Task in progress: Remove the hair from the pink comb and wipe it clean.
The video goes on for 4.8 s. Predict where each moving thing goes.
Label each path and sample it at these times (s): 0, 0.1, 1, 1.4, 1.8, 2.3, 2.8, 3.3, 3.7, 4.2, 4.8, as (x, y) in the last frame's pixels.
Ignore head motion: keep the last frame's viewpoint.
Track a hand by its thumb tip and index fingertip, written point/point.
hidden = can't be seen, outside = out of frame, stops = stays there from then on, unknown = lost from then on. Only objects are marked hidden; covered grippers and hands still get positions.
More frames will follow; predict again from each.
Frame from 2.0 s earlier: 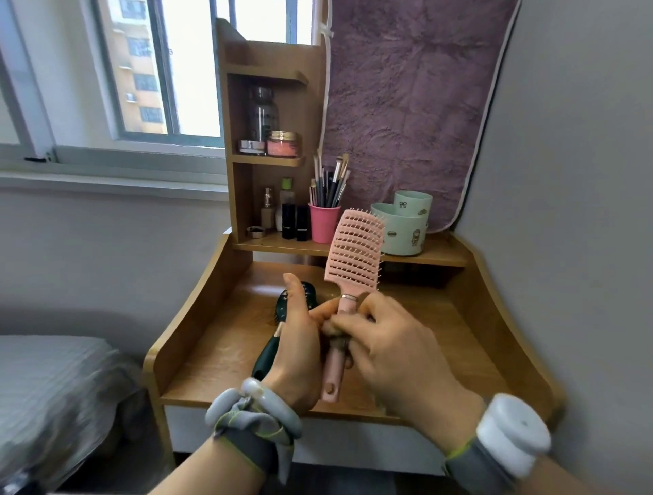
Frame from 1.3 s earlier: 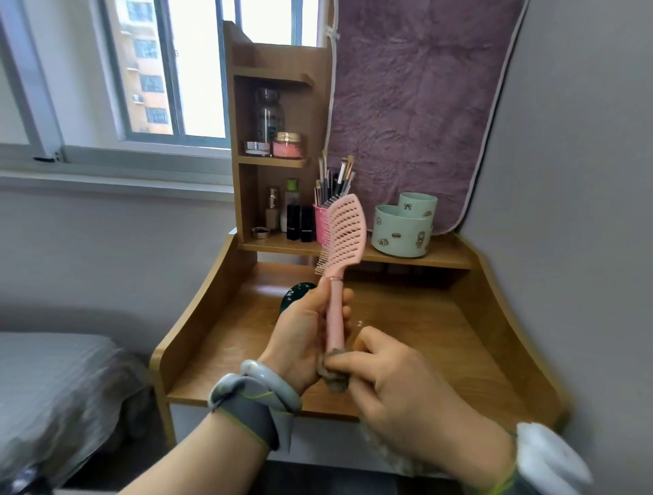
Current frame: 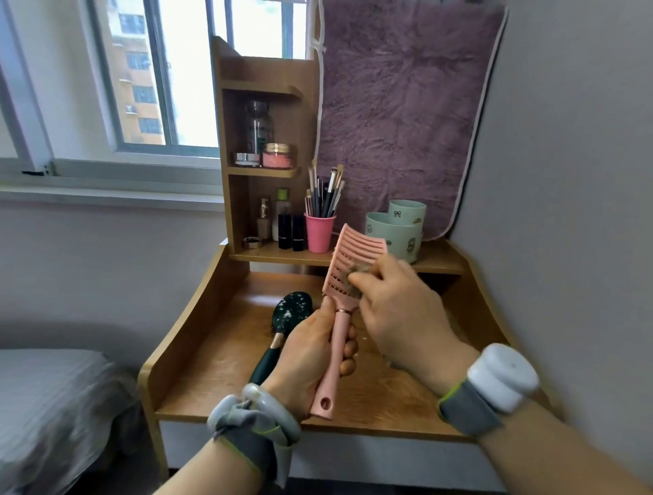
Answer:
pink vented hairbrush: (345, 300) (337, 304) (357, 334) (347, 325) (342, 314) (348, 318) (324, 292) (309, 269) (313, 276) (348, 289) (391, 259)
grey cleaning cloth: (359, 281) (348, 298) (406, 320) (417, 324) (395, 360) (404, 290) (354, 392) (368, 434) (475, 384) (493, 370) (493, 370)
left hand: (335, 294)/(355, 317) (326, 299)/(348, 323) (346, 329)/(350, 349) (338, 324)/(341, 346) (332, 309)/(346, 331) (338, 306)/(361, 332) (317, 287)/(348, 297) (303, 269)/(330, 278) (304, 272)/(330, 286) (363, 308)/(367, 303) (386, 314)/(389, 292)
right hand: (356, 287)/(348, 275) (344, 317)/(339, 308) (383, 255)/(373, 259) (385, 267)/(382, 270) (366, 299)/(356, 287) (399, 236)/(388, 214) (330, 319)/(318, 291) (333, 367)/(307, 360) (442, 320)/(423, 320) (421, 331)/(412, 320) (380, 262)/(368, 274)

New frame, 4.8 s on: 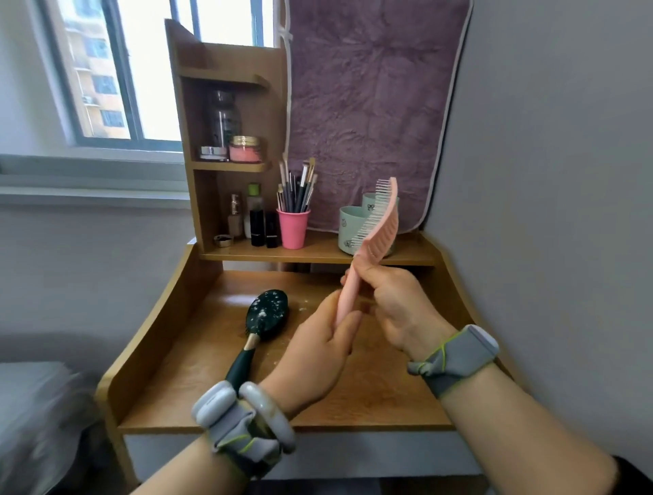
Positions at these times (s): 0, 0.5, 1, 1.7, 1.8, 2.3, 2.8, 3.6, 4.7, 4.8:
pink vented hairbrush: (363, 253) (412, 195) (429, 142) (412, 160) (413, 161) (381, 182) (394, 196) (336, 194) (351, 210) (352, 208)
left hand: (360, 309)/(362, 287) (296, 277)/(305, 309) (312, 305)/(307, 323) (331, 293)/(347, 272) (321, 296)/(340, 242) (382, 268)/(383, 267) (354, 273)/(336, 303) (338, 264)/(348, 273) (326, 266)/(339, 305) (326, 269)/(341, 297)
right hand: (353, 257)/(341, 269) (392, 203)/(383, 209) (405, 146)/(396, 160) (392, 176)/(390, 185) (391, 180)/(388, 188) (369, 199)/(353, 205) (378, 212)/(371, 208) (374, 296)/(358, 265) (343, 233)/(331, 228) (341, 230)/(331, 227)

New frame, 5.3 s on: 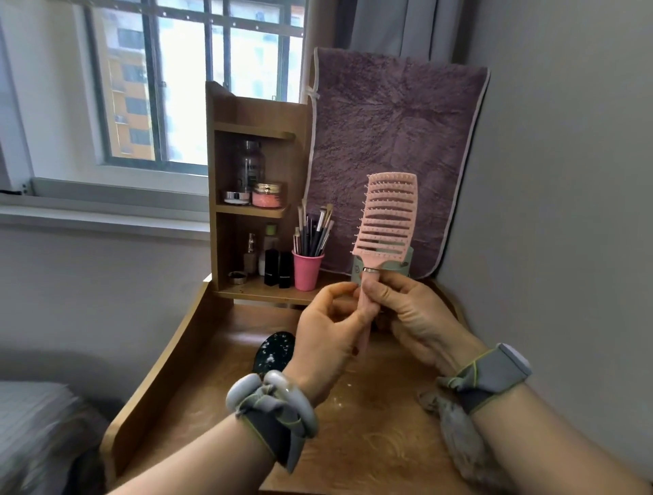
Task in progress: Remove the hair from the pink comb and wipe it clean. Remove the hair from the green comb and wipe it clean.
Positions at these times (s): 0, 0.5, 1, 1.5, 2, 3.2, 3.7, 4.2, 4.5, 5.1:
pink vented hairbrush: (375, 257) (382, 264) (402, 255) (434, 222) (439, 182) (411, 234) stops
dark green oval hairbrush: (265, 367) (265, 367) (265, 367) (265, 367) (265, 367) (265, 367) (265, 367) (265, 367) (271, 381) (283, 365)
left hand: (376, 301)/(366, 286) (360, 290)/(370, 301) (336, 299)/(341, 306) (364, 394)/(367, 368) (373, 327)/(366, 288) (376, 299)/(391, 261) (400, 300)/(378, 270) (375, 368)/(382, 358) (274, 405)/(260, 381) (270, 393)/(273, 382)
right hand: (363, 285)/(354, 279) (372, 284)/(359, 281) (387, 279)/(381, 275) (416, 241)/(414, 239) (412, 194)/(412, 194) (402, 246)/(408, 239) (407, 355)/(411, 332) (391, 327)/(381, 318) (396, 382)/(387, 350) (381, 388)/(372, 373)

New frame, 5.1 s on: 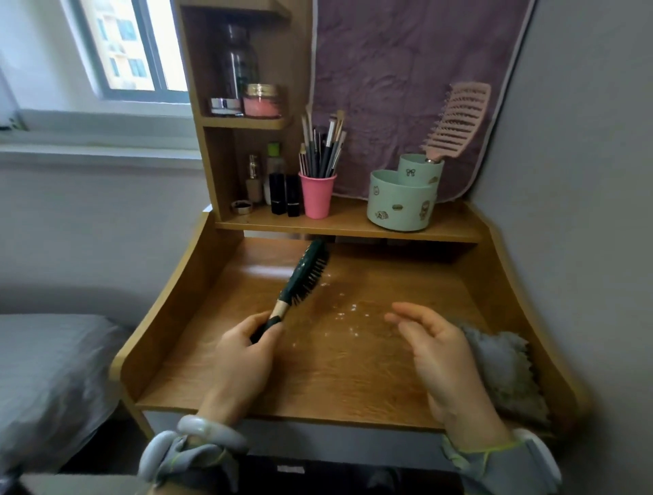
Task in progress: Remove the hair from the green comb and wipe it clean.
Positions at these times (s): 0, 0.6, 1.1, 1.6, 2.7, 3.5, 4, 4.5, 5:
dark green oval hairbrush: (288, 297) (304, 296) (301, 297) (292, 294) (276, 286) (280, 287) (278, 289) (288, 292) (291, 290)
left hand: (280, 324)/(283, 314) (293, 329)/(305, 319) (296, 329)/(303, 319) (286, 328)/(293, 309) (268, 320)/(277, 306) (280, 321)/(284, 308) (276, 318)/(282, 306) (281, 324)/(287, 308) (293, 329)/(289, 302)
right hand: (400, 319)/(391, 304) (329, 282)/(371, 235) (334, 283)/(335, 266) (368, 281)/(363, 278) (403, 297)/(391, 271) (326, 276)/(327, 286) (407, 238)/(396, 249) (385, 256)/(395, 255) (336, 256)/(335, 237)

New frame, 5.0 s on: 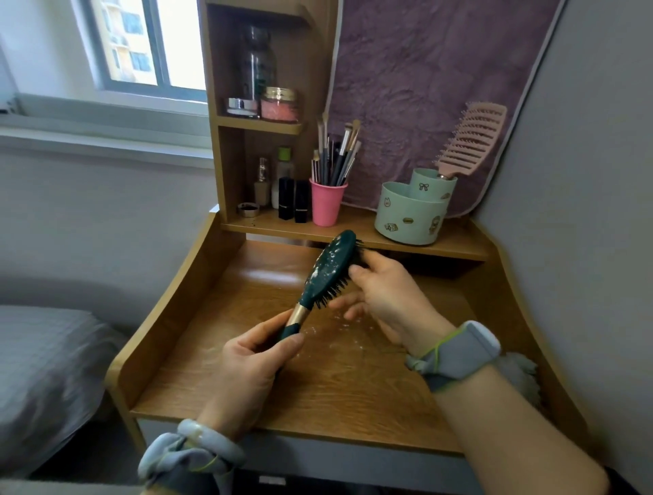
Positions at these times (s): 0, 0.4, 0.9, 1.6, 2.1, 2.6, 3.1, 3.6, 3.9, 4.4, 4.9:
dark green oval hairbrush: (308, 300) (303, 297) (305, 298) (299, 299) (307, 307) (294, 297) (296, 300) (298, 300) (304, 302) (323, 292) (374, 292)
grey cleaning cloth: (520, 378) (520, 378) (520, 378) (520, 378) (520, 378) (520, 378) (520, 378) (520, 378) (507, 378) (608, 368) (414, 323)
left hand: (303, 340)/(298, 311) (297, 336)/(290, 309) (300, 334)/(291, 309) (280, 326)/(296, 326) (285, 329)/(303, 334) (277, 318)/(294, 331) (281, 324)/(293, 322) (272, 317)/(292, 320) (284, 330)/(296, 320) (322, 330)/(318, 305) (368, 357)/(370, 330)
right hand: (349, 266)/(346, 247) (343, 276)/(339, 277) (316, 302)/(311, 307) (394, 272)/(383, 274) (378, 259)/(378, 242) (411, 248)/(401, 251) (423, 257)/(407, 250) (487, 348)/(491, 322) (479, 370)/(482, 357) (496, 325)/(506, 319) (382, 323)/(357, 299)

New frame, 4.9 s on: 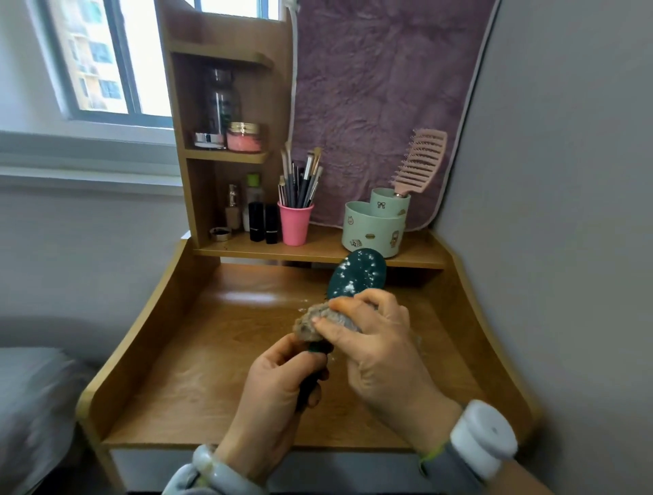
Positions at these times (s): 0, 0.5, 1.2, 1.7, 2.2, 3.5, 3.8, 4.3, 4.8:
dark green oval hairbrush: (335, 304) (339, 317) (345, 322) (347, 324) (343, 317) (339, 313) (333, 308) (318, 298) (309, 295)
grey cleaning cloth: (332, 322) (390, 264) (390, 260) (393, 261) (345, 271) (361, 262) (322, 330) (385, 301) (315, 329)
left hand: (331, 364)/(332, 339) (328, 367)/(331, 334) (337, 370)/(341, 336) (331, 370)/(337, 336) (329, 359)/(335, 328) (308, 317)/(333, 325) (263, 303)/(325, 331) (268, 304)/(313, 317) (269, 300)/(310, 312)
right hand: (342, 331)/(320, 312) (403, 280)/(387, 257) (390, 260)/(387, 264) (388, 252)/(389, 255) (347, 273)/(345, 275) (359, 271)/(352, 271) (315, 334)/(304, 328) (384, 268)/(374, 252) (315, 331)/(300, 309)

